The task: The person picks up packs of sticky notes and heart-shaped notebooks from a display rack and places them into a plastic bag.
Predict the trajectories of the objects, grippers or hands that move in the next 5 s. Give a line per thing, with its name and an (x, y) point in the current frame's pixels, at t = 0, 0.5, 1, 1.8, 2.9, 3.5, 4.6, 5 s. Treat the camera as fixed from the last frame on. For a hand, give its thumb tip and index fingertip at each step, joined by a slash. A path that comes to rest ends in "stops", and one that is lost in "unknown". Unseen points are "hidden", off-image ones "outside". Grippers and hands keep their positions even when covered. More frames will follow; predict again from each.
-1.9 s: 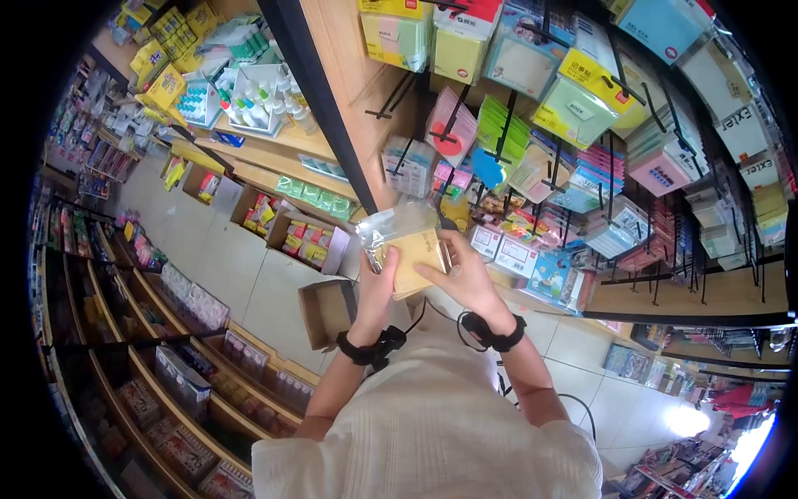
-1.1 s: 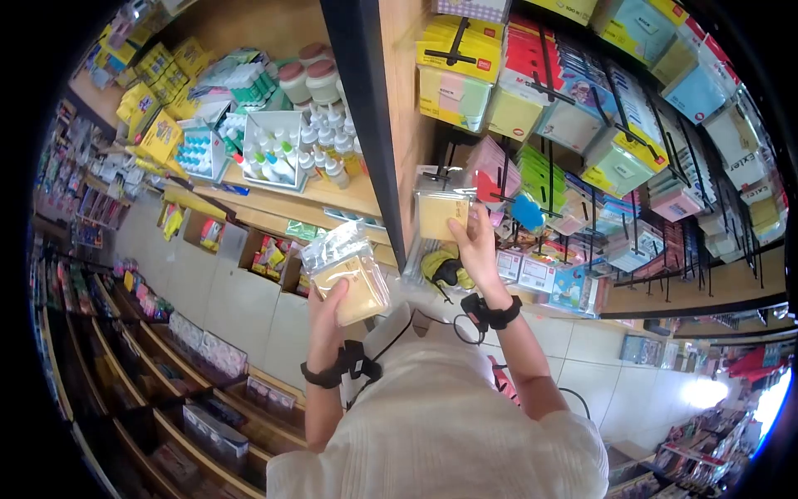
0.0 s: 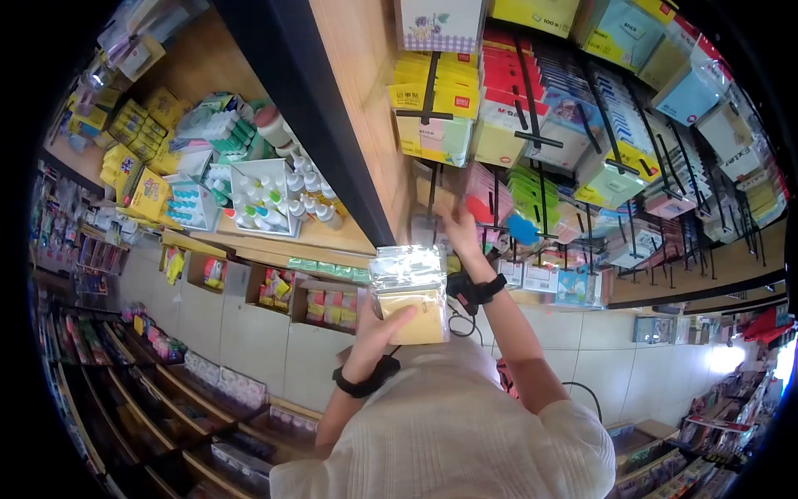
stack of bagged tan sticky notes: (410, 297) (426, 276) (429, 275) (401, 288) (403, 289) (408, 288) (397, 292) (400, 292)
tan sticky note pack: hidden hidden hidden (440, 257) (441, 264) (444, 266) (432, 237) (430, 198)
left hand: (411, 306)/(402, 281) (424, 285)/(422, 267) (432, 288)/(431, 270) (403, 292)/(403, 280) (402, 292)/(399, 277) (406, 292)/(405, 277) (399, 294)/(393, 281) (400, 293)/(391, 280)
right hand: (440, 205)/(443, 200) (461, 255)/(448, 252) (458, 256)/(451, 242) (456, 221)/(444, 230) (482, 217)/(515, 197) (462, 226)/(463, 223) (450, 211)/(448, 212) (455, 218)/(462, 206)

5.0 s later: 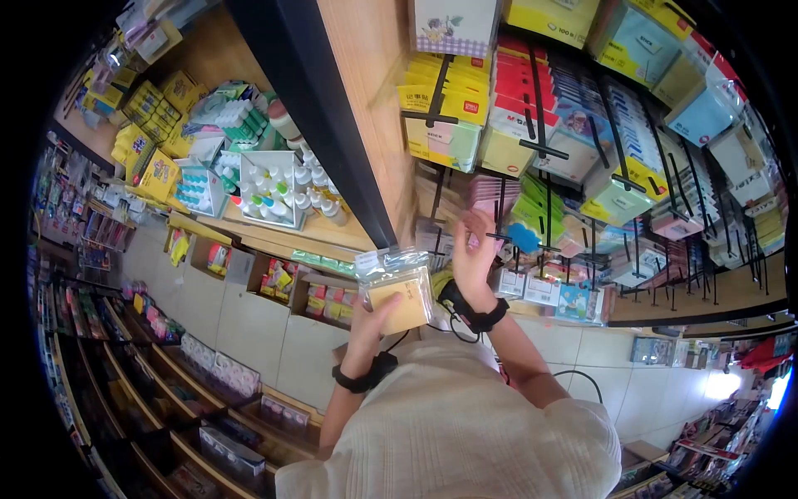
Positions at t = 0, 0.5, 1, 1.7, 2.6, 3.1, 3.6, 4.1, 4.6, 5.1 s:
stack of bagged tan sticky notes: (398, 293) (398, 291) (401, 292) (393, 295) (396, 295) (396, 295) (405, 297) (411, 304) (405, 307) (405, 307)
tan sticky note pack: hidden hidden (434, 268) (432, 235) (433, 237) (434, 207) (434, 207) (434, 207) hidden hidden
tan sticky note pack: hidden hidden hidden hidden hidden hidden (415, 258) (419, 267) (430, 247) (435, 237)
left hand: (398, 294)/(390, 280) (398, 293)/(393, 280) (403, 290)/(402, 279) (395, 292)/(391, 279) (398, 293)/(394, 279) (399, 293)/(395, 280) (409, 298)/(407, 285) (417, 303)/(410, 285) (412, 302)/(402, 284) (410, 303)/(402, 289)
right hand: (459, 223)/(466, 212) (434, 232)/(432, 214) (440, 237)/(428, 247) (452, 212)/(449, 213) (452, 212)/(450, 213) (453, 210)/(454, 208) (426, 259)/(422, 258) (427, 251)/(421, 255) (454, 213)/(449, 217) (456, 212)/(454, 214)

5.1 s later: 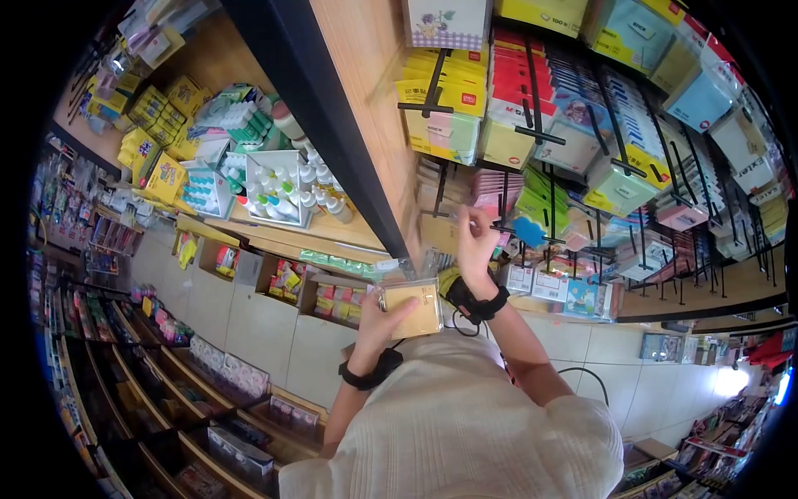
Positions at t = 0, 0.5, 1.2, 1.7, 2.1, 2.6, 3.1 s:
stack of bagged tan sticky notes: (410, 302) (413, 302) (416, 295) (440, 255) (434, 256) (433, 227) (435, 218)
tan sticky note pack: (439, 231) (438, 231) (436, 198) (436, 198) (436, 198) hidden hidden
left hand: (415, 297)/(407, 284) (417, 297)/(409, 281) (421, 291)/(414, 275) (445, 260)/(443, 241) (442, 260)/(431, 235) (455, 260)/(435, 218) (453, 248)/(444, 209)
right hand: (460, 207)/(458, 208) (457, 209)/(456, 208) (461, 209)/(467, 202) (448, 232)/(452, 215) (441, 228)/(447, 210) (445, 204)/(457, 194) (447, 201)/(450, 195)

